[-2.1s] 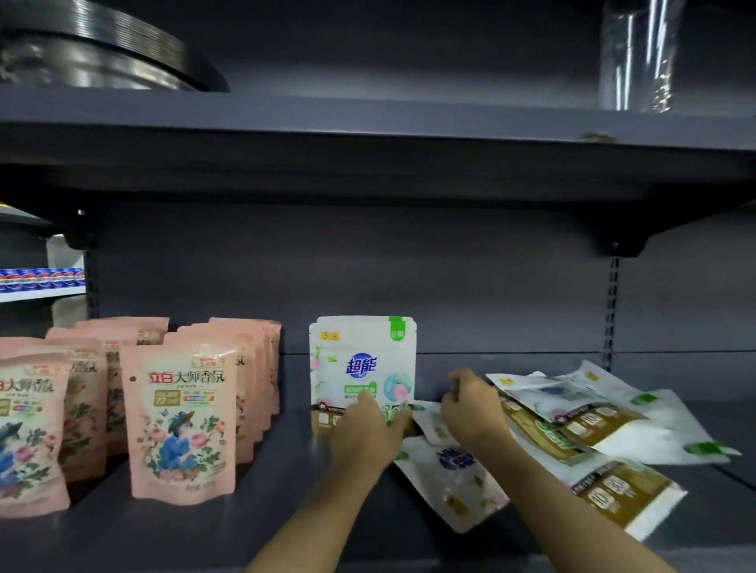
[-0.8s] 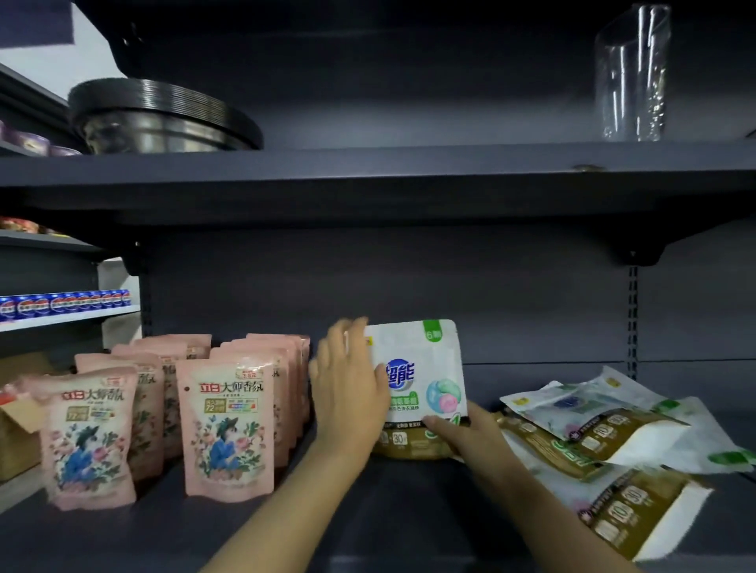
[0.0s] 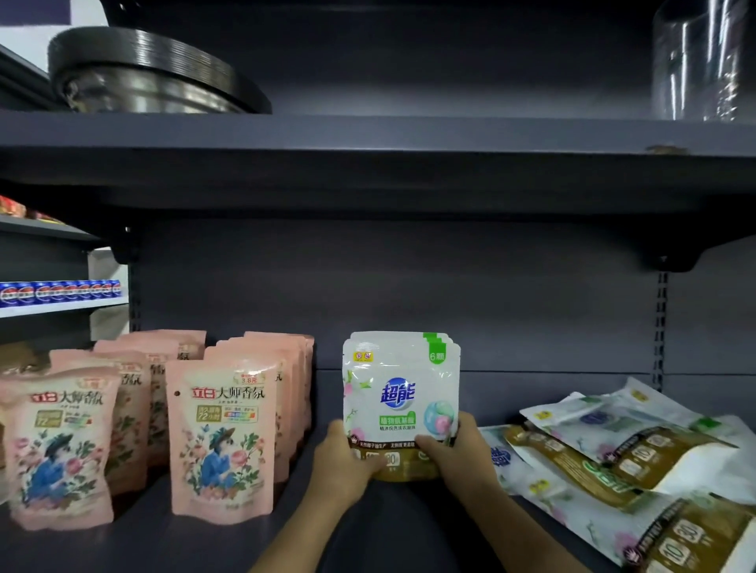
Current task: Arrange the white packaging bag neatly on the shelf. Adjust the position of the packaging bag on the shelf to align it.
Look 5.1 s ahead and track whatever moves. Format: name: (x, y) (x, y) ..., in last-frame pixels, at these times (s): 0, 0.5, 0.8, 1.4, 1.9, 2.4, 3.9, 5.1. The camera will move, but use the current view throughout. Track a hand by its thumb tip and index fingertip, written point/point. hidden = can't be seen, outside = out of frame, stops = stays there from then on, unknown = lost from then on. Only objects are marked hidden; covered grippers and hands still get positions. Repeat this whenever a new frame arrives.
white detergent pouch: (628, 441) (628, 441) (628, 441) (628, 441) (628, 441) (600, 430) (411, 387) (404, 419)
left hand: (384, 458)/(360, 430) (403, 450)/(357, 422) (398, 448)/(374, 423) (399, 434)/(338, 401) (445, 391)/(422, 372) (640, 437)/(618, 465) (373, 428)/(372, 403) (394, 463)/(342, 429)
right hand: (417, 439)/(437, 421) (412, 466)/(427, 423) (409, 457)/(411, 423) (421, 460)/(427, 421) (501, 443)/(507, 421) (671, 419)/(655, 405) (435, 444)/(457, 418) (417, 478)/(444, 448)

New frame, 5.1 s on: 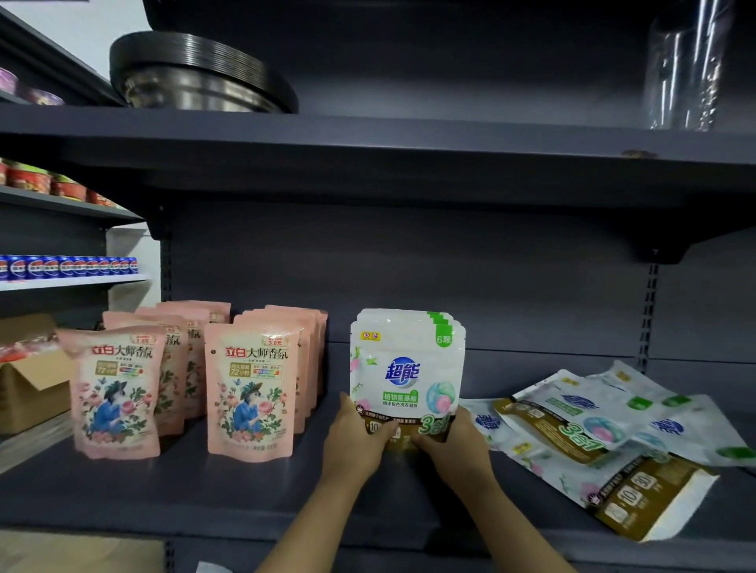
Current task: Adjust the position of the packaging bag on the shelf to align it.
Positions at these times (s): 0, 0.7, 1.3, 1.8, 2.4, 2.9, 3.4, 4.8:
white detergent pouch: (620, 482) (620, 482) (620, 482) (626, 495) (637, 488) (597, 394) (490, 355) (409, 401)
left hand: (397, 421)/(352, 393) (390, 399)/(325, 369) (544, 398)/(514, 379) (603, 441)/(541, 432) (595, 457)/(610, 457) (558, 378)/(548, 367) (447, 336)/(448, 326) (405, 452)/(349, 388)
right hand: (416, 434)/(441, 411) (420, 435)/(458, 404) (566, 393)/(591, 377) (649, 462)/(660, 435) (633, 457)/(659, 452) (596, 405)/(600, 423) (489, 407)/(500, 385) (414, 456)/(444, 415)

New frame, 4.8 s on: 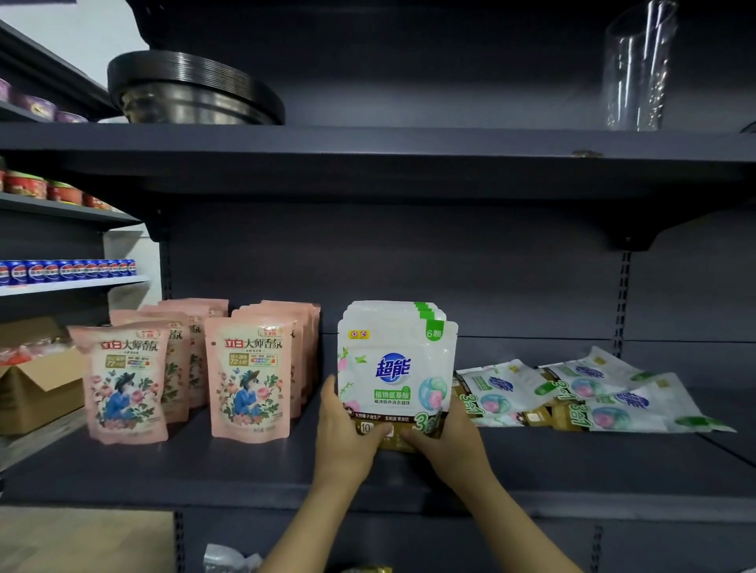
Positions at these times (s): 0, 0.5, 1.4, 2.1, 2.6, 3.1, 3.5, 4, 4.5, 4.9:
white detergent pouch: (502, 393) (502, 393) (502, 393) (498, 404) (530, 329) (508, 317) (497, 335) (493, 338) (506, 339) (500, 341)
left hand: (391, 429)/(340, 374) (418, 341)/(389, 317) (509, 342)/(506, 330) (499, 374)/(478, 376) (515, 285)/(502, 291) (472, 293)/(466, 303) (472, 347)/(449, 321) (462, 374)/(453, 367) (484, 375)/(472, 362) (483, 377)/(462, 359)
right hand: (400, 433)/(428, 396) (479, 403)/(490, 365) (549, 340)/(547, 334) (551, 357)/(541, 352) (560, 366)/(547, 366) (493, 357)/(516, 340) (516, 367)/(522, 350) (522, 368)/(529, 366) (531, 365)/(541, 351) (529, 370)/(530, 361)

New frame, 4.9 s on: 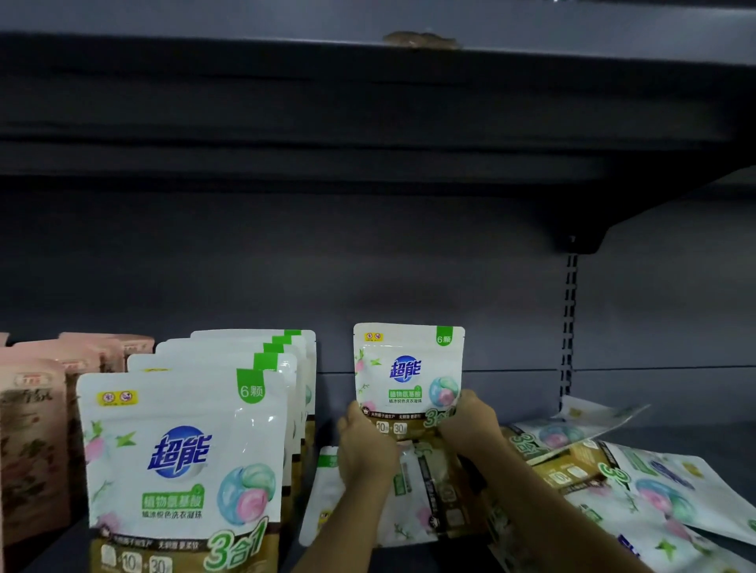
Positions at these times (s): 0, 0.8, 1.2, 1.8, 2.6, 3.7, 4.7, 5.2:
white detergent pouch: (408, 380) (418, 386) (420, 390) (420, 389) (420, 389) hidden hidden hidden
white detergent pouch: (404, 496) (404, 496) (404, 496) (417, 525) (417, 515) (428, 404) (422, 407) (420, 408)
left hand: (386, 432)/(363, 403) (404, 436)/(367, 413) (415, 442)/(384, 463) (386, 472)/(360, 439) (391, 456)/(358, 443) (398, 440)/(366, 405) (394, 449)/(361, 402) (508, 417)/(504, 383)
right hand: (448, 419)/(454, 402) (457, 420)/(465, 413) (478, 415)/(484, 393) (428, 473)/(438, 458) (407, 477)/(437, 433) (464, 434)/(486, 416) (455, 453)/(470, 425) (558, 419)/(554, 392)

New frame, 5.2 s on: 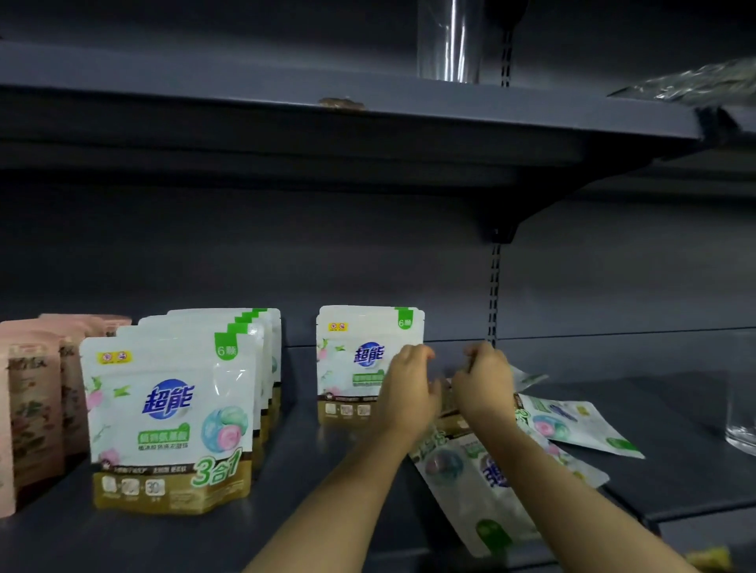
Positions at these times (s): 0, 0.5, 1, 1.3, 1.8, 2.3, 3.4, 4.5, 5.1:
white detergent pouch: (523, 380) (499, 382) (529, 332) (512, 322) (404, 337) (371, 374) (375, 383) stops
white detergent pouch: (490, 479) (490, 479) (490, 479) (490, 479) (490, 479) (490, 479) (490, 479) (535, 524) (480, 312)
left hand: (432, 370)/(431, 345) (465, 393)/(466, 396) (510, 355)/(505, 357) (458, 346)/(432, 314) (386, 364)/(364, 341) (367, 417)/(333, 378) (370, 426)/(322, 382) (495, 429)/(485, 431) (397, 328)/(395, 333)
right hand: (470, 370)/(470, 351) (554, 402)/(550, 409) (496, 337)/(469, 358) (500, 354)/(491, 347) (407, 363)/(424, 354) (391, 408)/(410, 391) (416, 413)/(426, 398) (602, 399)/(585, 381) (563, 345)/(516, 348)

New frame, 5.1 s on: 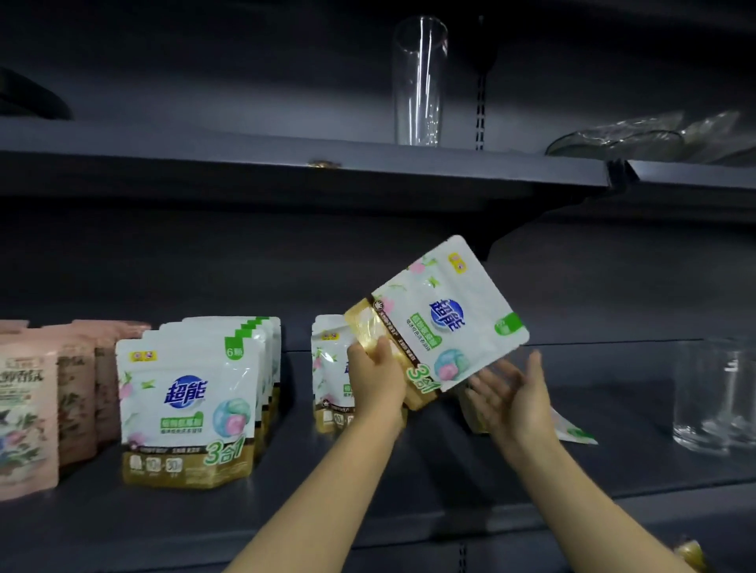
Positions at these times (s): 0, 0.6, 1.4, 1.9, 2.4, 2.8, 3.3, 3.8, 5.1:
white detergent pouch: (437, 321) (384, 362) (363, 387) (360, 387) (356, 386) (356, 386) (356, 386) (356, 386) hidden
white detergent pouch: (555, 425) (555, 425) (555, 425) (555, 425) (555, 425) (527, 413) (533, 403) (574, 381) (357, 401)
left hand: (378, 335)/(377, 339) (372, 391)/(328, 360) (340, 420)/(328, 389) (334, 419)/(317, 386) (417, 376)/(422, 356) (525, 421)/(500, 384) (512, 412)/(503, 389) (546, 423)/(540, 387) (344, 426)/(313, 397)
right hand: (517, 350)/(480, 353) (400, 409)/(408, 378) (379, 416)/(401, 396) (375, 427)/(398, 395) (469, 407)/(478, 391) (547, 428)/(551, 412) (528, 396)/(520, 424) (544, 401)/(537, 390) (354, 446)/(395, 403)

